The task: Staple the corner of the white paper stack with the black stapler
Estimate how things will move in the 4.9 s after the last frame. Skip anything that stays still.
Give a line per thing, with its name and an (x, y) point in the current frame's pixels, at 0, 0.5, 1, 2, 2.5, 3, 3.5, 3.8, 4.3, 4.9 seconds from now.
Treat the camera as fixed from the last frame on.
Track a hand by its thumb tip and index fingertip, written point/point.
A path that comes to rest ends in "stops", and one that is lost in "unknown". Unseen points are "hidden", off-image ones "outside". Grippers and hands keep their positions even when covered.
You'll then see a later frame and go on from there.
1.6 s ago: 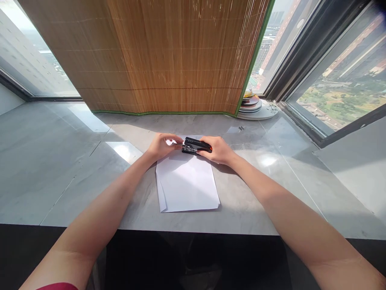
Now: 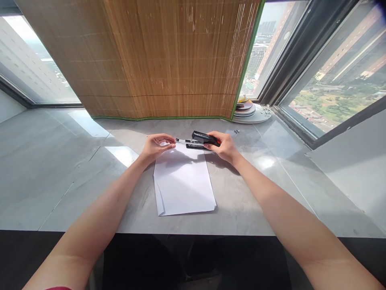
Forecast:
black stapler: (202, 141) (195, 153) (200, 140) (207, 140) (201, 143) (200, 143) stops
white paper stack: (183, 180) (183, 180) (183, 180) (186, 187) stops
left hand: (177, 146)/(174, 142) (182, 158)/(179, 155) (180, 145)/(177, 145) (175, 146)/(178, 144) stops
right hand: (204, 145)/(203, 140) (197, 157)/(195, 152) (201, 144)/(200, 137) (208, 145)/(205, 137) (203, 144)/(193, 136) (204, 145)/(193, 138) (201, 145)/(193, 140) (201, 145)/(193, 140) (200, 146)/(193, 140) (197, 147)/(189, 145)

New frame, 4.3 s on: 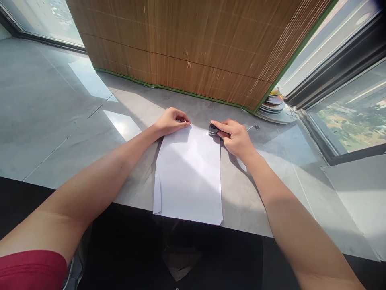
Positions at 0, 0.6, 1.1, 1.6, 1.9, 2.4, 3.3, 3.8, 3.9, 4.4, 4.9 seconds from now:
black stapler: (216, 130) (213, 131) (219, 128) (228, 126) (234, 117) (197, 141) (252, 148) (248, 149) stops
white paper stack: (189, 173) (189, 172) (188, 172) (193, 168) (193, 170) (246, 171) stops
left hand: (189, 124)/(189, 125) (189, 124)/(189, 125) (189, 126)/(189, 126) (188, 122)/(189, 124) (185, 125)/(189, 128) (186, 120)/(190, 121) (184, 115)/(185, 120) (185, 116)/(186, 121) (185, 116)/(186, 121) (183, 116)/(185, 120) (182, 114)/(184, 118)
right hand: (218, 131)/(210, 123) (213, 132)/(205, 128) (224, 129)/(217, 117) (229, 131)/(227, 118) (233, 123)/(234, 112) (200, 146)/(196, 138) (262, 147)/(256, 144) (266, 131)/(268, 137) (267, 131)/(268, 137) (265, 123)/(260, 127) (251, 130)/(245, 124)

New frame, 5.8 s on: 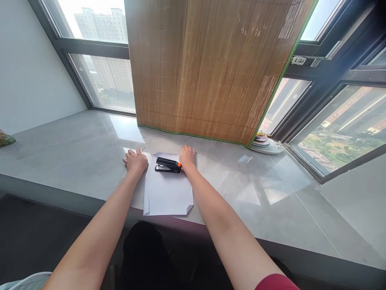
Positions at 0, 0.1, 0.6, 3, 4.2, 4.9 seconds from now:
black stapler: (168, 165) (168, 165) (168, 165) (168, 165) (210, 170) (219, 171)
left hand: (140, 155)/(137, 154) (141, 155)/(139, 153) (141, 154)/(140, 153) (143, 161)/(142, 158) (142, 161)/(142, 157) (147, 164)/(148, 164)
right hand: (185, 152)/(182, 149) (185, 152)/(181, 148) (233, 162)/(229, 164) (253, 263)/(254, 255) (214, 175)/(214, 173) (223, 177)/(223, 174)

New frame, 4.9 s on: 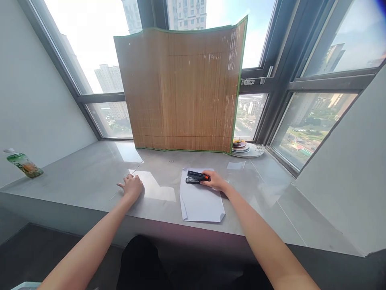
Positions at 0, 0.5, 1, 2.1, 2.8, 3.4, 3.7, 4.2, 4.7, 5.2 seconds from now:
black stapler: (198, 178) (198, 178) (198, 178) (198, 178) (198, 177) (195, 166) (196, 166) (207, 162) (199, 174) (197, 172)
left hand: (139, 179)/(141, 179) (183, 173)/(188, 176) (184, 172)/(188, 172) (185, 166)/(188, 167) (180, 157)/(187, 164) (180, 158)/(191, 161) (183, 161)/(191, 163) (185, 162)/(187, 158) (183, 159)/(181, 153) (193, 170)/(192, 160)
right hand: (201, 183)/(203, 180) (202, 183)/(202, 180) (203, 177)/(201, 175) (208, 176)/(202, 176) (200, 181)/(198, 176) (203, 170)/(196, 167) (204, 169)/(196, 170) (208, 166)/(208, 161) (201, 179)/(200, 173) (196, 175)/(193, 170)

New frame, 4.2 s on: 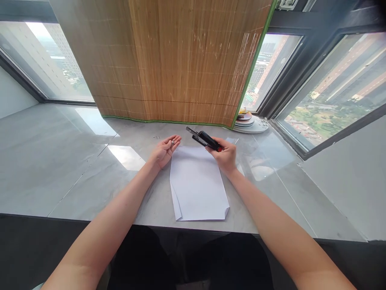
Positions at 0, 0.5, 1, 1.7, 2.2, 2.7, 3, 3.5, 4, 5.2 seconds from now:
black stapler: (207, 141) (195, 158) (196, 159) (196, 159) (196, 159) (196, 159) (196, 159) (196, 159) (199, 155) (205, 155)
strip of staples: hidden hidden (187, 151) (190, 154) (231, 143) stops
left hand: (174, 140)/(177, 134) (172, 137)/(169, 127) (188, 155)/(186, 139) (190, 156)/(188, 145) (163, 140)/(166, 140) (164, 146)/(163, 140) (165, 147)/(164, 138) (161, 146)/(165, 146) (179, 140)/(179, 139) (188, 157)/(184, 151)
right hand: (207, 147)/(207, 140) (197, 163)/(196, 155) (192, 161)/(188, 154) (195, 159)/(189, 160) (231, 142)/(230, 142) (235, 144)/(232, 143) (223, 143)/(220, 145) (201, 156)/(198, 148) stops

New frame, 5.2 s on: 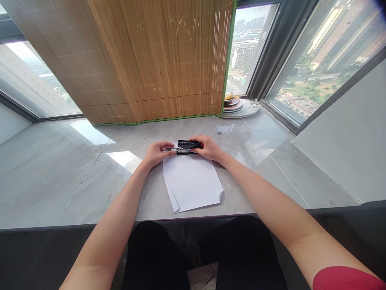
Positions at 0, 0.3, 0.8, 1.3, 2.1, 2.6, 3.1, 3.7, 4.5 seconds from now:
black stapler: (189, 147) (193, 144) (187, 146) (209, 131) (198, 139) (202, 139) (200, 138) (193, 140) (191, 141)
left hand: (177, 152)/(174, 147) (175, 150)/(174, 143) (178, 152)/(175, 140) (167, 144)/(167, 145) (166, 145)/(157, 150) (161, 146)/(166, 145) stops
right hand: (192, 150)/(187, 143) (193, 146)/(189, 138) (189, 148)/(185, 139) (213, 132)/(213, 126) (204, 138)/(195, 132) (207, 136)/(200, 130) (206, 137)/(198, 132) (200, 138)/(191, 134) (200, 138)/(191, 135)

